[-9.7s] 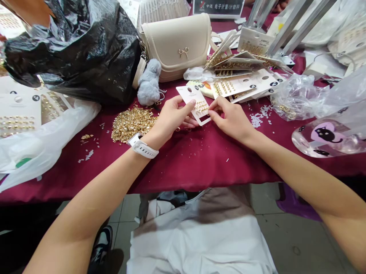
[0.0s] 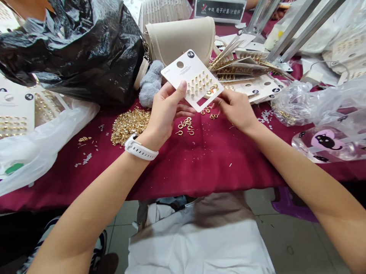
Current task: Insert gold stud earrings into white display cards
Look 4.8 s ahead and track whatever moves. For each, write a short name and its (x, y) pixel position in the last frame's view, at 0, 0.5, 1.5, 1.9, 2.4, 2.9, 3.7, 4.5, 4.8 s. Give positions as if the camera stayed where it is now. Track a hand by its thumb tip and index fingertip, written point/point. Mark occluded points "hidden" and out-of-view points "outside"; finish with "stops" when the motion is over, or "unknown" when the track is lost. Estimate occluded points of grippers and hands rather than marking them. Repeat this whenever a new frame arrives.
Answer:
white earring display card: (192, 80) (194, 88) (204, 93) (205, 94) (204, 94) (203, 94) (201, 97) (203, 111) (201, 120)
left hand: (187, 82)/(189, 84) (196, 91)/(192, 86) (210, 103)/(198, 88) (209, 105)/(201, 89) (206, 106)/(200, 94) (206, 103)/(201, 94) (202, 90)/(199, 95) (215, 120)/(213, 113) (214, 123)/(209, 122)
right hand: (211, 99)/(211, 105) (223, 101)/(219, 89) (221, 103)/(221, 109) (219, 106)/(222, 115) (216, 109)/(221, 115) (224, 103)/(226, 107) (222, 107)/(213, 105) (213, 114)/(210, 111) (209, 119)/(211, 120)

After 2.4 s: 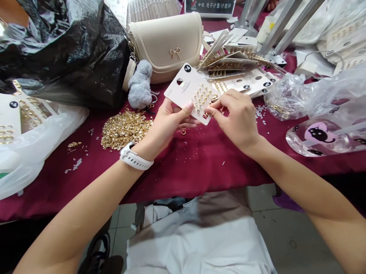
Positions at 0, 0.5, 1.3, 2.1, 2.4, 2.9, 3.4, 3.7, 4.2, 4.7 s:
white earring display card: (192, 93) (191, 92) (189, 96) (191, 110) (189, 119) (187, 124) (228, 138) (216, 141) (217, 142) (209, 139)
left hand: (194, 105)/(188, 93) (194, 102)/(190, 93) (189, 89)/(187, 94) (204, 118)/(201, 112) (203, 122)/(198, 121) (199, 120)/(192, 124) (235, 151)/(225, 162) (225, 152)/(213, 165) (230, 153)/(220, 147) (221, 168)/(223, 165)
right hand: (206, 107)/(211, 113) (212, 100)/(215, 104) (211, 105)/(202, 104) (201, 113)/(199, 110) (197, 119)/(199, 119) (196, 123)/(199, 124) (237, 160)/(228, 143) (249, 160)/(243, 142) (230, 145)/(223, 144) (222, 146)/(220, 151)

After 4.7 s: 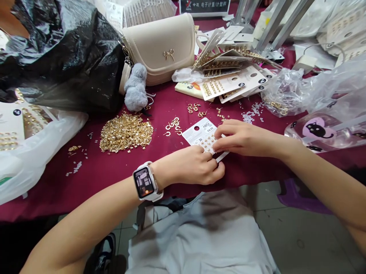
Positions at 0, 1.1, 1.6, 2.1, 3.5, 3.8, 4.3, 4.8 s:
white earring display card: (205, 139) (213, 131) (215, 132) (215, 131) (224, 136) (224, 136) (223, 136) (219, 139)
left hand: (217, 167)/(219, 164) (209, 144)/(201, 146) (212, 143)/(202, 148) (210, 141)/(199, 146) (206, 140)/(201, 142) (207, 139)/(204, 141) (205, 140)/(203, 142) (207, 140)/(203, 144)
right hand: (217, 145)/(216, 151) (221, 136)/(220, 139) (225, 135)/(221, 134) (223, 134)/(216, 139) (223, 113)/(219, 114) (219, 114)/(218, 114) (222, 111)/(218, 114) (213, 134)/(212, 139)

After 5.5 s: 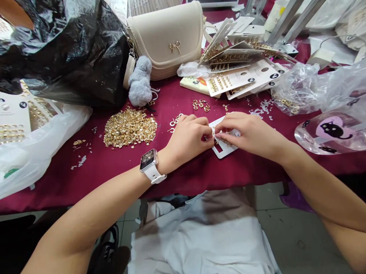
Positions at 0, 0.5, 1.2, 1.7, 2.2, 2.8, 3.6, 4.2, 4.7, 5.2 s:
right hand: (217, 134)/(215, 137) (215, 135)/(217, 138) (214, 137)/(219, 141) (214, 138)/(220, 142) (214, 137)/(219, 142) (215, 138)/(221, 143) (215, 139)/(222, 143) (217, 134)/(216, 138) stops

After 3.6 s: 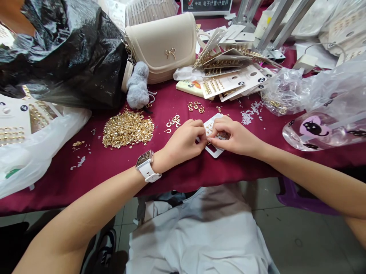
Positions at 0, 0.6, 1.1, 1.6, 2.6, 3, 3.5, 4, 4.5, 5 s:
left hand: (203, 139)/(202, 146) (205, 139)/(203, 144) (205, 139)/(204, 144) (204, 139)/(203, 144) (204, 136)/(202, 134) (206, 138)/(200, 139) (200, 136)/(198, 140) stops
right hand: (209, 139)/(216, 142) (210, 134)/(209, 137) (211, 136)/(210, 138) (211, 135)/(211, 140) (208, 136)/(207, 136) (221, 111)/(217, 114) (230, 114)/(226, 113) (223, 112)/(222, 112) (205, 130)/(206, 130) (205, 136)/(208, 137)

